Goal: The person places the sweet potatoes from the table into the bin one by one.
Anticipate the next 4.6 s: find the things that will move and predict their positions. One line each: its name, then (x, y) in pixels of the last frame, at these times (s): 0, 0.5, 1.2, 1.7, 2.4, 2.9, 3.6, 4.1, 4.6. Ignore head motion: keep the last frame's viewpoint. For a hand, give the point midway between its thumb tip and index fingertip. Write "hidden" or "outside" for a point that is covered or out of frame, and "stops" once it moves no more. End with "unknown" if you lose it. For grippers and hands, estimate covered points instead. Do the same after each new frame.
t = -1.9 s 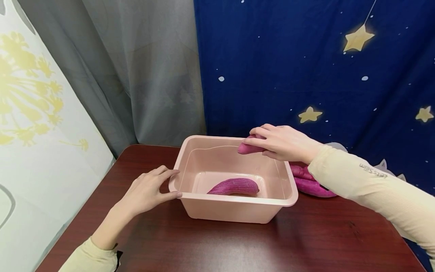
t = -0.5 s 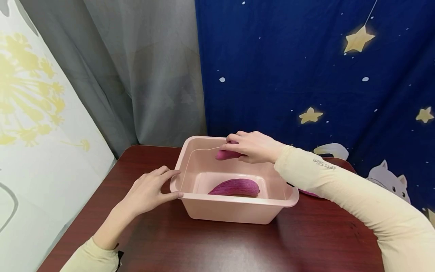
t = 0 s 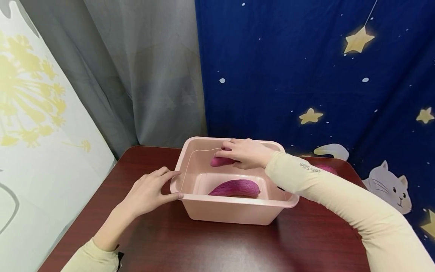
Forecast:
short purple sweet potato: (224, 159) (221, 169) (227, 181) (230, 187) hidden hidden hidden hidden hidden
right hand: (221, 162) (216, 171) (222, 181) (225, 186) (225, 180) (227, 170) (237, 158) (252, 153) (271, 155)

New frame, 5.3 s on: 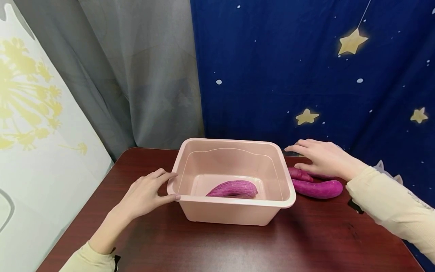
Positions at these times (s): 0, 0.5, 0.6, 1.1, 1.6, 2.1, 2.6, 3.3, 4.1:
right hand: (287, 159) (297, 165) (298, 167) (301, 175) (300, 186) (300, 191) stops

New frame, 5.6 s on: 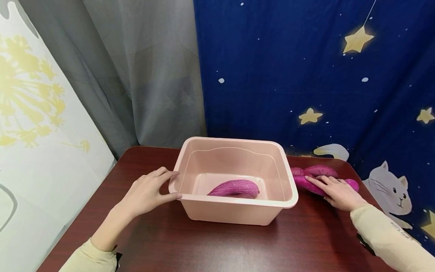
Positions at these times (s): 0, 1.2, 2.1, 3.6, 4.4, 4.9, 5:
long smooth magenta eggplant-shaped vegetable: (325, 186) (346, 172) (344, 154) (296, 139) (267, 138) (249, 141) (246, 142)
right hand: (312, 188) (334, 174) (332, 158) (286, 141) (256, 139) (240, 142) (237, 143)

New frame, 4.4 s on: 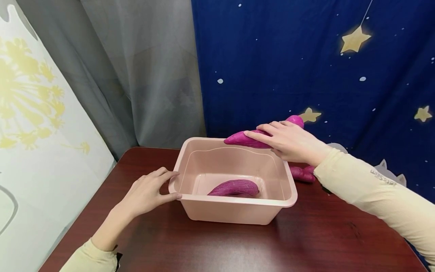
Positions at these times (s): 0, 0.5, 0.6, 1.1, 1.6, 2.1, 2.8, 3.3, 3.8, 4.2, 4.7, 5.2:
long smooth magenta eggplant-shaped vegetable: (266, 138) (247, 140) (245, 142) (235, 148) (229, 155) (226, 161) (224, 169) (226, 175) (227, 180) (227, 182) (227, 177) (227, 177)
right hand: (255, 139) (239, 142) (236, 143) (225, 150) (219, 158) (213, 165) (214, 172) (217, 178) (220, 182) (221, 183) (225, 177) (227, 169)

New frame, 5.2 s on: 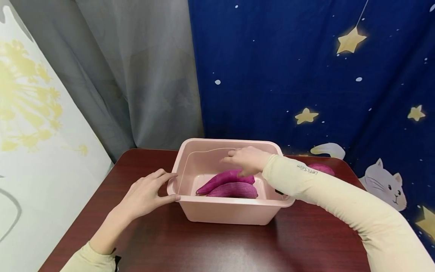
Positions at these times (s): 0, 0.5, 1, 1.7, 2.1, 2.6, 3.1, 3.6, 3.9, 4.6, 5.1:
right hand: (225, 170) (231, 161) (249, 153) (271, 151) (287, 150) (297, 154) (298, 163) (292, 168) (289, 170) (285, 172) (285, 173)

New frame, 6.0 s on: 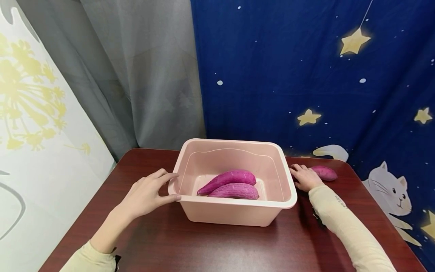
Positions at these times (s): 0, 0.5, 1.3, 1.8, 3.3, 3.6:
small knobbly reddish sweet potato: (301, 177) (301, 176) (301, 176) (304, 176) (323, 172) (330, 170)
right hand: (288, 177) (288, 176) (289, 177) (290, 175) (317, 175) (320, 173)

